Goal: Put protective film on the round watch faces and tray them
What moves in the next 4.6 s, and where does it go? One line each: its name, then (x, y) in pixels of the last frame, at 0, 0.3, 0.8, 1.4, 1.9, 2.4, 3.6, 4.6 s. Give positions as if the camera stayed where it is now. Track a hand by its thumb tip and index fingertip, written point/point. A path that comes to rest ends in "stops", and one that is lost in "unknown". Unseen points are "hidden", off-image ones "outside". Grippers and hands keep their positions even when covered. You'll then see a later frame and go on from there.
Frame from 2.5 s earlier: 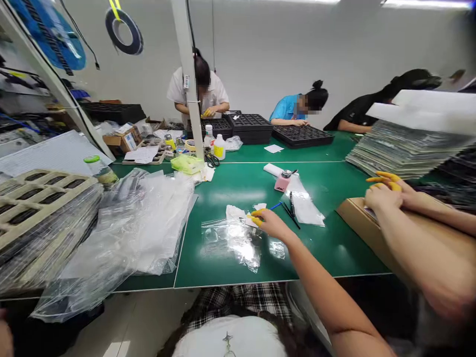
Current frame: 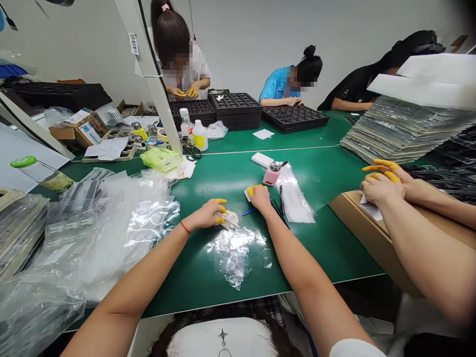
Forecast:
crumpled white wipe: (229, 219) (223, 203) (200, 173) stops
pile of clear film scraps: (236, 255) (236, 255) (236, 255) (231, 256) (223, 256) (265, 254) (334, 336) (181, 301)
left hand: (224, 220)/(225, 218) (222, 203)/(222, 201) (200, 166)/(198, 162) (220, 236)/(218, 231) (221, 239)/(221, 234) (238, 269)/(233, 232) (271, 262)/(271, 251) (163, 330)/(166, 307)
right hand: (244, 190)/(246, 188) (235, 204)/(236, 198) (235, 211)/(234, 206) (224, 226)/(226, 223) (231, 238)/(232, 232) (303, 263)/(302, 258) outside (182, 306)/(190, 283)

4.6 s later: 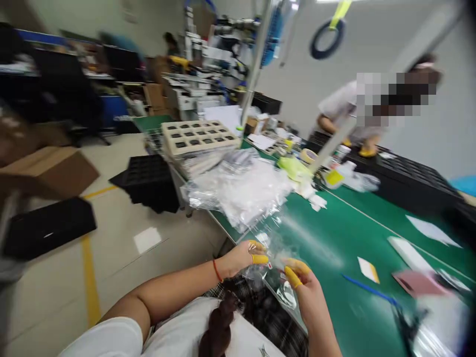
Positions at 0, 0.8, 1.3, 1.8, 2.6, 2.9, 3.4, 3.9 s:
pile of clear film scraps: (272, 263) (284, 271) (305, 287) (303, 276) (296, 266) stops
left hand: (272, 263)/(265, 254) (295, 257)/(287, 247) (325, 277)/(315, 269) (295, 269)/(297, 246) (320, 317)/(338, 334) (316, 313)/(323, 326) (297, 260)/(310, 255) (351, 225)/(352, 217)
right hand: (283, 266)/(284, 260) (308, 274)/(303, 270) (368, 313)/(369, 296) (343, 278)/(344, 274) outside outside/(371, 332) (348, 290)/(339, 279) (378, 301)/(370, 291)

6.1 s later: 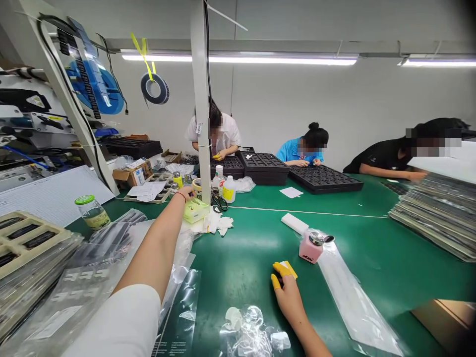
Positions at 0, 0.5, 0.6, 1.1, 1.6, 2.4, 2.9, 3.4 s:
pink pump bottle: (312, 247) (312, 247) (312, 247) (312, 247) (302, 236) (297, 245) stops
long packet of round protective films: (356, 299) (356, 299) (356, 299) (347, 283) (343, 285) (310, 341) outside outside
left hand: (197, 176)/(199, 179) (208, 177)/(206, 175) unknown
right hand: (275, 276)/(273, 266) (296, 269)/(290, 261) (316, 269)/(312, 262) (333, 281)/(351, 279) (350, 282)/(356, 284) unknown

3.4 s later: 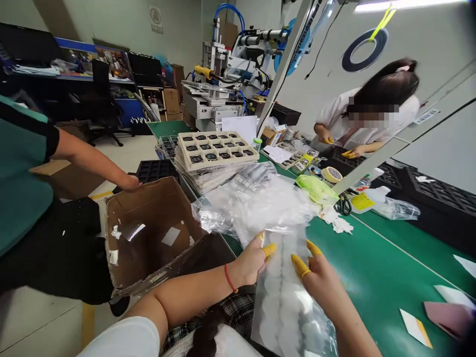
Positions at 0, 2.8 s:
large clear bag of white sheets: (227, 208) (461, 309)
left hand: (278, 245)/(275, 236) (303, 262)/(304, 237)
right hand: (291, 254)/(294, 249) outside

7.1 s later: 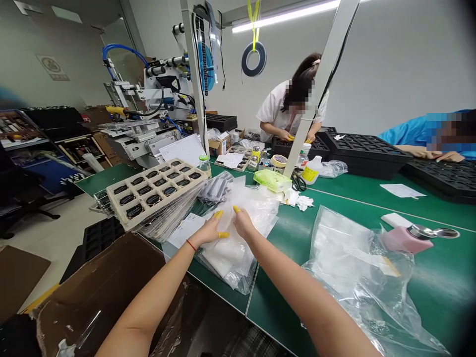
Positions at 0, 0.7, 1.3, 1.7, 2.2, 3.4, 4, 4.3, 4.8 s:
clear bag with printed text: hidden (294, 225) (271, 327) (333, 292) (346, 304) stops
white paper slip: (185, 230) (185, 230) (185, 230) (185, 230) (185, 230) (185, 230) (201, 224) (184, 236) hidden
bunch of translucent backing sheets: (242, 213) (242, 213) (242, 213) (242, 213) (242, 213) (227, 229) (247, 238) stops
left hand: (228, 232)/(226, 214) (238, 227)/(232, 212) (243, 311)/(239, 286) (311, 310)/(299, 286) (382, 314)/(371, 289) (172, 251)/(174, 237) (197, 220)/(195, 217) (174, 228)/(177, 224) (182, 254)/(180, 242)

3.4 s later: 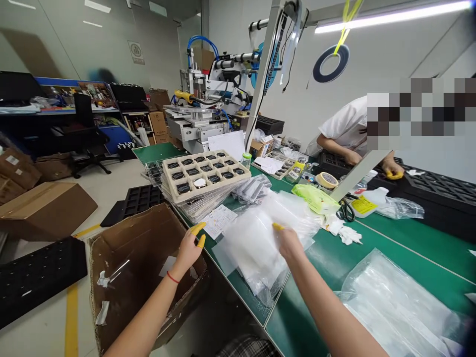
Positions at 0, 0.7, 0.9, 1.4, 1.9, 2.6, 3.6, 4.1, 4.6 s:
white paper slip: (218, 220) (232, 218) (217, 224) hidden hidden hidden hidden hidden hidden
bunch of translucent backing sheets: (264, 233) (286, 251) (286, 254) (289, 255) (291, 255) (293, 254) hidden hidden hidden
small clear plastic sheet: hidden hidden hidden (224, 228) (233, 221) (182, 278) hidden hidden hidden
left hand: (204, 234)/(208, 222) (232, 213)/(231, 210) (217, 214)/(215, 211) (212, 240)/(212, 229) (229, 219)/(229, 214) (173, 291)/(179, 291) unknown
right hand: (272, 218)/(270, 219) (295, 256)/(296, 250) (296, 255)/(295, 248) (297, 256)/(295, 249) (296, 252)/(293, 247) (305, 254)/(305, 246) unknown

